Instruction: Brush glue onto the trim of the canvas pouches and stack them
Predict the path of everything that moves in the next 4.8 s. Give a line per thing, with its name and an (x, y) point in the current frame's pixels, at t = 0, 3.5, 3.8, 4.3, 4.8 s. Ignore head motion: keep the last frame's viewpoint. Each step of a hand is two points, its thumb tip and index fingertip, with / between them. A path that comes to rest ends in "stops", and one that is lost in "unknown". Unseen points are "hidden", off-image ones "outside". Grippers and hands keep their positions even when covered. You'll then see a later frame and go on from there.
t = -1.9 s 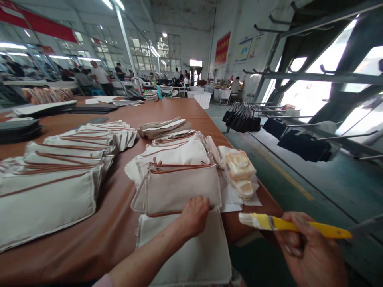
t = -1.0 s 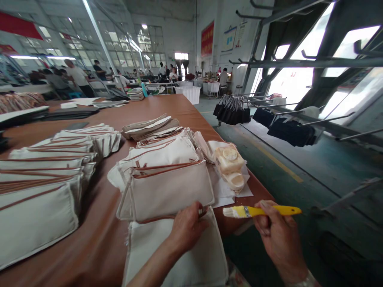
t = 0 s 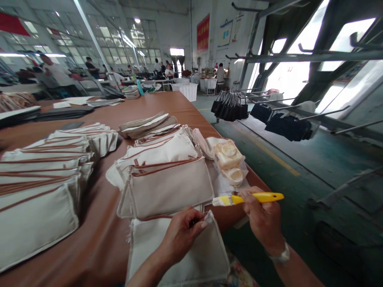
yellow glue brush: (247, 199) (295, 208) (267, 181) (251, 175) (255, 189)
canvas pouch with brown trim: (178, 251) (44, 204) stops
canvas pouch with brown trim: (168, 187) (174, 206) (172, 208) (172, 209) (172, 213)
left hand: (205, 222)/(203, 227) (196, 186)/(196, 188) (194, 185)/(197, 185) (202, 180)/(202, 180) (203, 191)/(202, 190)
right hand: (241, 191)/(238, 196) (292, 196)/(290, 213) (265, 178)/(260, 180) (245, 174)/(242, 175) (253, 189)/(248, 187)

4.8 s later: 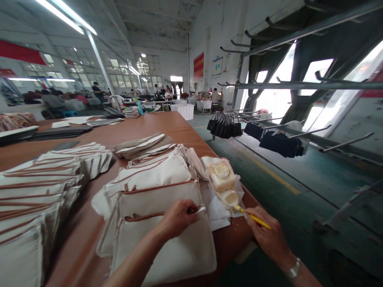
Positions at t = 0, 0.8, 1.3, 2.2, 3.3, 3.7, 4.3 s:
yellow glue brush: (251, 216) (242, 218) (233, 229) (240, 251) hidden hidden (277, 239)
canvas pouch with brown trim: (164, 246) (172, 270) (170, 277) outside outside outside outside
left hand: (197, 218)/(197, 217) (198, 238)/(196, 234) (201, 244)/(197, 245) (203, 254)/(202, 257) (137, 173)/(156, 224) (160, 246)/(162, 242) (174, 267)/(174, 275)
right hand: (249, 215)/(245, 213) (236, 212)/(232, 216) (232, 221)/(228, 227) (236, 244)/(232, 253) unknown

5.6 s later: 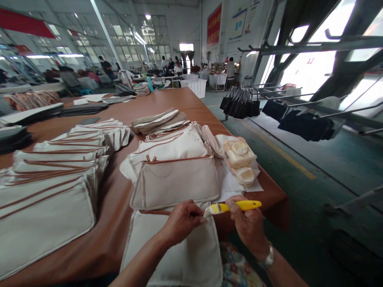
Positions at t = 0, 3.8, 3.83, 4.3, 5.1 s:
yellow glue brush: (233, 206) hidden hidden hidden (299, 189)
canvas pouch with brown trim: (172, 249) (7, 226) (2, 228) (84, 185) (84, 185)
canvas pouch with brown trim: (177, 183) (177, 183) (177, 183) (178, 184) (175, 192)
left hand: (204, 220)/(203, 222) (68, 215)/(62, 211) (70, 214)/(66, 210) (178, 171)/(180, 165) (207, 177)/(208, 172)

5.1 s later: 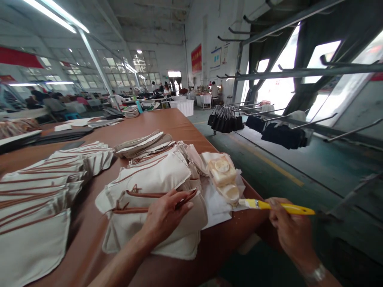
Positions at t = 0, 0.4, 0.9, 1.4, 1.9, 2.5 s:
yellow glue brush: (275, 207) (239, 192) (244, 203) (254, 204) (229, 202) (227, 217)
canvas pouch with brown trim: (157, 225) (147, 235) (156, 230) (158, 233) (167, 237) (165, 242)
left hand: (187, 204)/(190, 198) (185, 215)/(189, 212) (184, 212)/(184, 212) (184, 216)/(186, 220) (187, 226)/(191, 232) (194, 237)/(195, 236)
right hand: (272, 201)/(267, 203) (235, 190)/(234, 193) (241, 202)/(238, 201) (247, 202)/(243, 200) (226, 198)/(224, 203) (221, 212)/(220, 222)

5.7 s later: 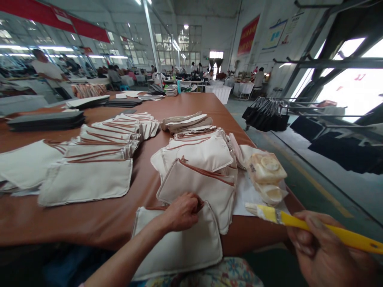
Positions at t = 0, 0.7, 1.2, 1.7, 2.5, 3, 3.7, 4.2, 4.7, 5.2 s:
yellow glue brush: (314, 227) (254, 207) (242, 206) (253, 220) hidden hidden (314, 197) (296, 193) (313, 212) (289, 210)
canvas pouch with brown trim: (177, 242) (180, 240) (183, 239) (185, 240) (178, 249) (73, 213) (134, 174) stops
canvas pouch with brown trim: (196, 188) (196, 188) (196, 188) (196, 188) (196, 188) (196, 188) (194, 188) (193, 190) (192, 199) (193, 203)
left hand: (193, 216)/(195, 216) (209, 211)/(211, 213) (213, 218)/(215, 220) (216, 231)/(213, 232) (202, 236)/(190, 228) (122, 190)/(110, 190) (209, 180)/(213, 174) (222, 181)/(224, 183) (224, 189)/(223, 186) (224, 191)/(224, 191)
right hand: (302, 214)/(297, 219) (251, 200)/(246, 205) (242, 201)/(240, 206) (250, 207)/(248, 220) unknown

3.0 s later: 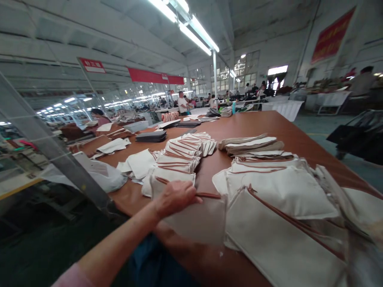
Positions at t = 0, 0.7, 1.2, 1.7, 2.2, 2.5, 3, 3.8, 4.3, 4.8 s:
canvas pouch with brown trim: (190, 214) (231, 195) stops
canvas pouch with brown trim: (281, 243) (280, 229) (274, 229) (274, 243) (276, 250) (284, 265) (294, 277) outside outside (357, 275)
left hand: (200, 200)/(190, 196) (296, 225)/(304, 219) (321, 236)/(324, 240) (327, 251)/(323, 245) (328, 255)/(325, 254) (335, 269)/(335, 271) outside outside outside/(310, 286) (311, 144)/(300, 180)

